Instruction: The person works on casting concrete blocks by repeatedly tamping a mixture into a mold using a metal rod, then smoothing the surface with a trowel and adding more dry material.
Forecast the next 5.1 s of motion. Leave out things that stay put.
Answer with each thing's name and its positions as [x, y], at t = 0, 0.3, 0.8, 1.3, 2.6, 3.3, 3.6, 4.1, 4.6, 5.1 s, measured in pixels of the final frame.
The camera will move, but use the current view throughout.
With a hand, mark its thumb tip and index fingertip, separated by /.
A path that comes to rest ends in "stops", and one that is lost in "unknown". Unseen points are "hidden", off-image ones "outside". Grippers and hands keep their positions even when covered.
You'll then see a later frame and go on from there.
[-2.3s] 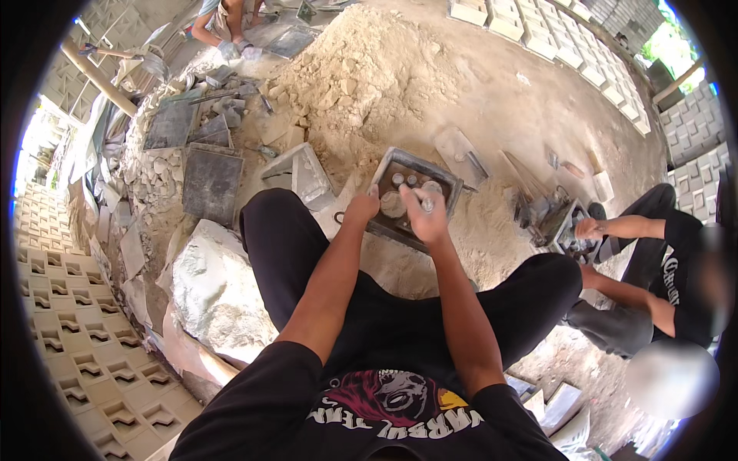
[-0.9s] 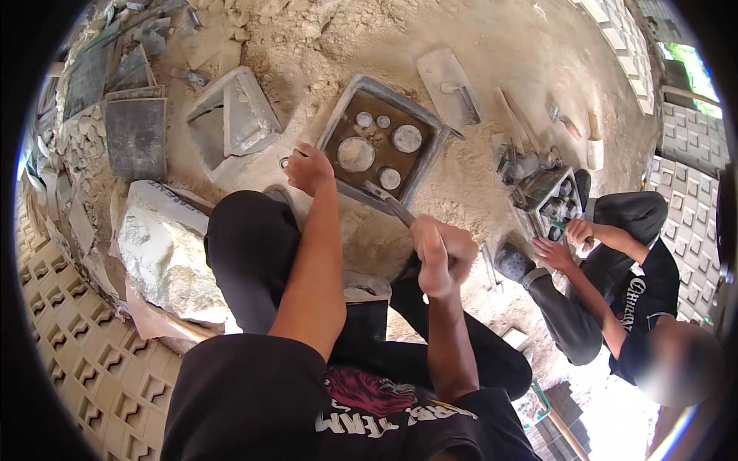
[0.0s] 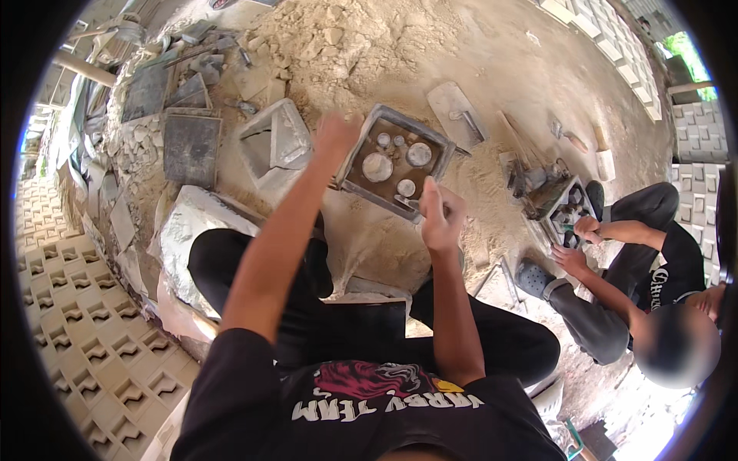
metal tamping rod with flat head: [424, 210] [417, 219] [387, 195] [362, 162] [411, 137] [406, 125] [409, 129] [423, 137] [426, 118] [414, 121]
left hand: [354, 111]/[335, 112] [384, 80]/[366, 71] [344, 98]/[326, 88] [322, 76]/[306, 61] [351, 96]/[330, 81] [360, 99]/[341, 84] [368, 110]/[348, 89] [374, 113]/[356, 93] [369, 119]/[351, 102] [365, 117]/[348, 96]
right hand: [429, 182]/[433, 212] [415, 184]/[418, 215] [389, 165]/[390, 194] [350, 137]/[361, 140] [420, 121]/[424, 120] [401, 94]/[404, 104] [413, 93]/[410, 110] [445, 98]/[430, 121] [458, 78]/[445, 106] [433, 83]/[423, 110]

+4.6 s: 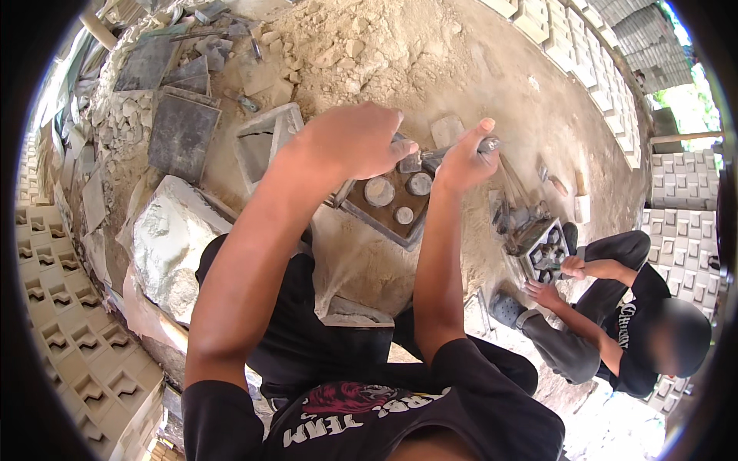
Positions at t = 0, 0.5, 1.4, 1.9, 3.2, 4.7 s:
metal tamping rod with flat head: [450, 153] [438, 154] [420, 141] [481, 153] [420, 195] [429, 160]
left hand: [411, 149]/[388, 124] [409, 145]/[386, 118] [398, 137]/[380, 116] [396, 132]/[389, 104] [403, 174]/[409, 139] [379, 135]/[373, 142]
right hand: [488, 123]/[468, 145] [465, 122]/[447, 144] [419, 117]/[417, 139] [506, 117]/[487, 143] [432, 189]/[426, 205] [434, 138]/[426, 163]

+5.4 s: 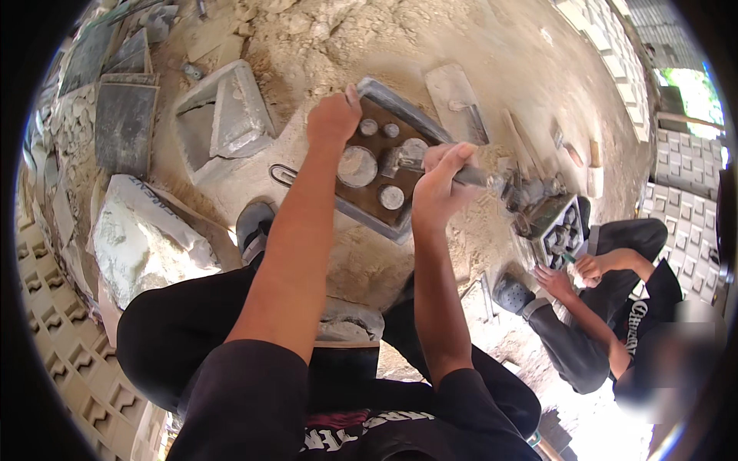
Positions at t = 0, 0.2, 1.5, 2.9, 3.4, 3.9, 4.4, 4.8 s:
metal tamping rod with flat head: [438, 169] [446, 154] [434, 97] [485, 136] [489, 134] [428, 77] [363, 49] [368, 47]
right hand: [472, 143]/[447, 167] [476, 127]/[452, 144] [432, 60]/[425, 86] [474, 101]/[468, 131] [495, 95]/[478, 123] [392, 29]/[415, 65] [318, 18]/[339, 25] [329, 2]/[349, 28]

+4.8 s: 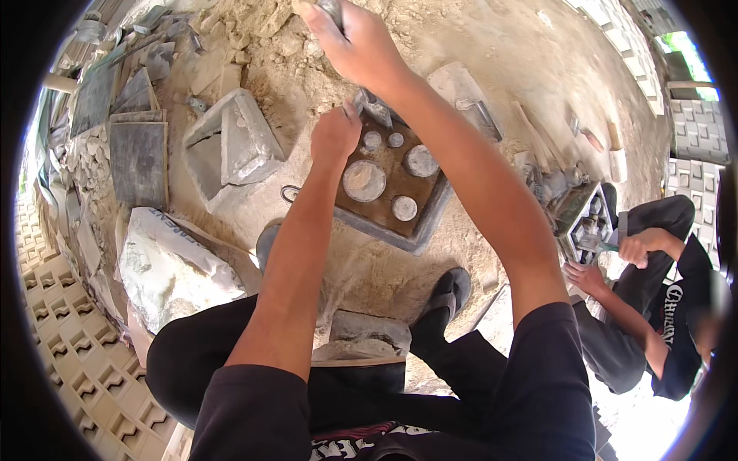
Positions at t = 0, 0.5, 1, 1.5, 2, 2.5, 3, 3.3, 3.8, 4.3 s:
metal tamping rod with flat head: [352, 58] [475, 103] [445, 101] [490, 119] [496, 147] [493, 151] [475, 118] [456, 108] [459, 97] [431, 77]
right hand: [300, 20]/[330, 42] [494, 47]/[495, 97] [486, 53]/[468, 99] [506, 67]/[499, 114] [506, 98]/[490, 140] [506, 111]/[489, 144] [460, 69]/[459, 116] [442, 54]/[443, 98] [436, 49]/[432, 87] [413, 46]/[401, 76]

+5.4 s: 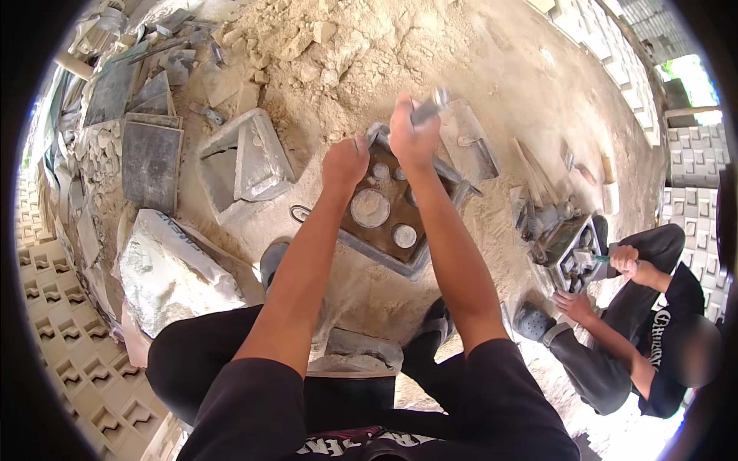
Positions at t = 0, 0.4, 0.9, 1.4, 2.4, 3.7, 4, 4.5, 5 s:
metal tamping rod with flat head: [413, 122] [417, 112] [434, 120] [493, 105] [429, 140] [478, 163] [478, 178] [500, 177] [482, 182]
left hand: [360, 136]/[354, 154] [359, 135]/[353, 151] [359, 138]/[353, 153] [359, 135]/[353, 150] [361, 136]/[356, 152] [357, 135]/[352, 150] [357, 137]/[351, 151] [348, 147]/[347, 155] [337, 170]/[333, 181]
right hand: [404, 90]/[398, 114] [408, 86]/[401, 117] [425, 103]/[420, 130] [485, 67]/[479, 103] [410, 116]/[409, 144] [462, 140]/[457, 163] [467, 154]/[461, 176] [512, 154]/[493, 172] [489, 146]/[481, 175]

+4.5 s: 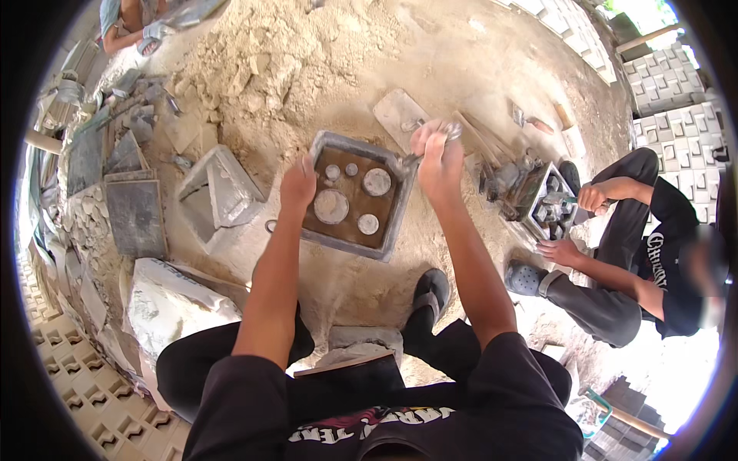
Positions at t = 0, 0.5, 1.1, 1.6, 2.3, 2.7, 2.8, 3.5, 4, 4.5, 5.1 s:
metal tamping rod with flat head: [430, 148] [421, 157] [415, 223] [412, 246] [422, 254] [422, 243] [451, 247] [380, 251] [391, 238] [450, 239] [436, 236]
left hand: [305, 158]/[308, 165] [300, 180]/[301, 191] [298, 181]/[299, 197] [300, 180]/[302, 197] [300, 180]/[302, 196] [306, 176]/[301, 193] [311, 174]/[297, 190] [301, 173]/[284, 183] [300, 173]/[284, 185] [336, 190]/[315, 171] [337, 194]/[320, 176]
right hand: [434, 124]/[424, 145] [419, 123]/[418, 151] [411, 200]/[412, 230] [408, 221]/[406, 249] [406, 221]/[406, 248] [426, 218]/[424, 247] [482, 219]/[469, 250] [376, 227]/[378, 230] [383, 218]/[385, 221] [458, 196]/[444, 224] [459, 202]/[442, 230]

